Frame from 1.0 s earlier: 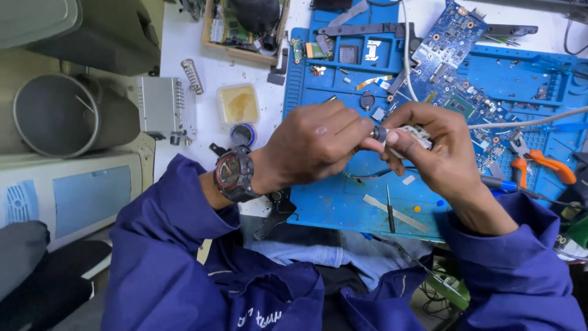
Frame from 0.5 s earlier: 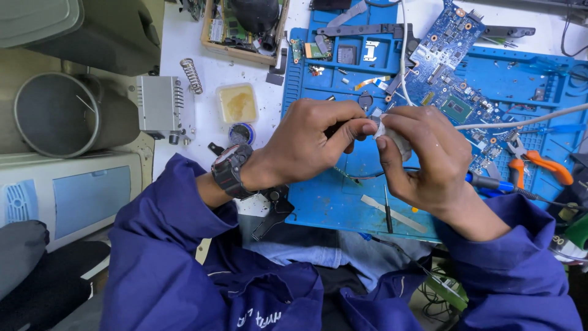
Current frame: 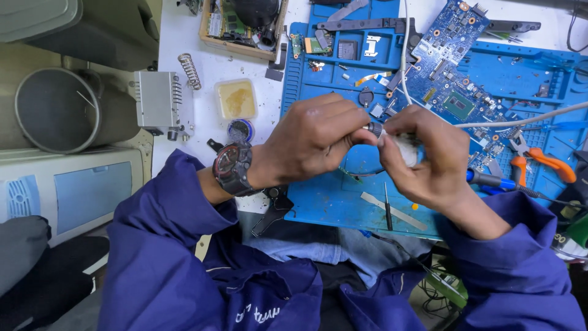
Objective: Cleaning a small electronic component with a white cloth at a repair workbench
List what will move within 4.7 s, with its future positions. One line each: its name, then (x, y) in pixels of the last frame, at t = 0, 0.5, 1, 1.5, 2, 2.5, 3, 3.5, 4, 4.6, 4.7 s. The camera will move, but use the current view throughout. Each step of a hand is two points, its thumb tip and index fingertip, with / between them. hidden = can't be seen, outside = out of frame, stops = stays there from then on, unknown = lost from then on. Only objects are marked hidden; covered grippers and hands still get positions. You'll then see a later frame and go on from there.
crumpled white cloth: (404, 149) (384, 127) (390, 128) (405, 144) (408, 140) (390, 135) (409, 134) (376, 118) (405, 140) (412, 144) (411, 138)
small metal sleeve with dark collar: (374, 130) (373, 121) (376, 127) (373, 123) (374, 128) (368, 118) (371, 133) (366, 116) (371, 127) (372, 130) (375, 136)
left hand: (375, 136)/(353, 140) (371, 120)/(359, 136) (381, 133)/(368, 137) (367, 113)/(356, 141) (378, 136)/(366, 132) (368, 117)/(349, 137) (374, 138)/(344, 136) (366, 114)/(350, 136) (373, 135)/(345, 133) (371, 135)/(354, 139) (376, 143)/(352, 136)
right hand: (383, 134)/(388, 135) (373, 136)/(381, 124) (400, 125)/(380, 135) (373, 129)/(377, 115) (383, 125)/(384, 127) (374, 132)/(383, 119) (374, 135)/(379, 142) (373, 127)/(376, 118) (378, 129)/(379, 131) (385, 127)/(379, 128) (381, 132)/(375, 148)

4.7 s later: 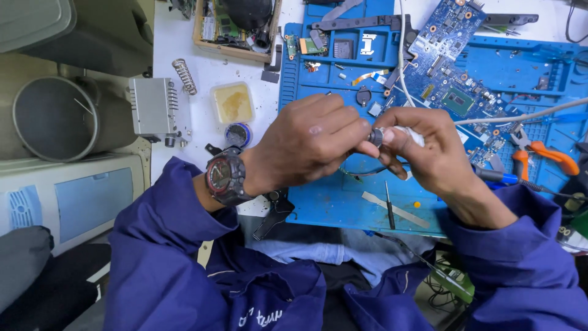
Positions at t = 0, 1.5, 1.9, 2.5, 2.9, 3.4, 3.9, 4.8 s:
crumpled white cloth: (412, 138) (406, 132) (407, 115) (408, 113) (407, 115) (408, 126) (410, 124) (425, 121)
small metal sleeve with dark collar: (375, 137) (334, 72) (344, 84) (363, 108) (354, 98) (357, 100) (356, 102) hidden
left hand: (376, 144)/(351, 137) (353, 87)/(353, 68) (354, 98)/(360, 75) (352, 100)/(383, 100) (350, 84)/(338, 82) (348, 80)/(343, 89) (349, 85)/(346, 90) (379, 147)/(379, 135)
right hand: (381, 132)/(376, 149) (391, 126)/(394, 127) (404, 116)/(404, 104) (408, 117)/(403, 94) (401, 119)/(407, 88) (396, 131)/(407, 106) (401, 128)/(414, 105) (420, 121)/(437, 103)

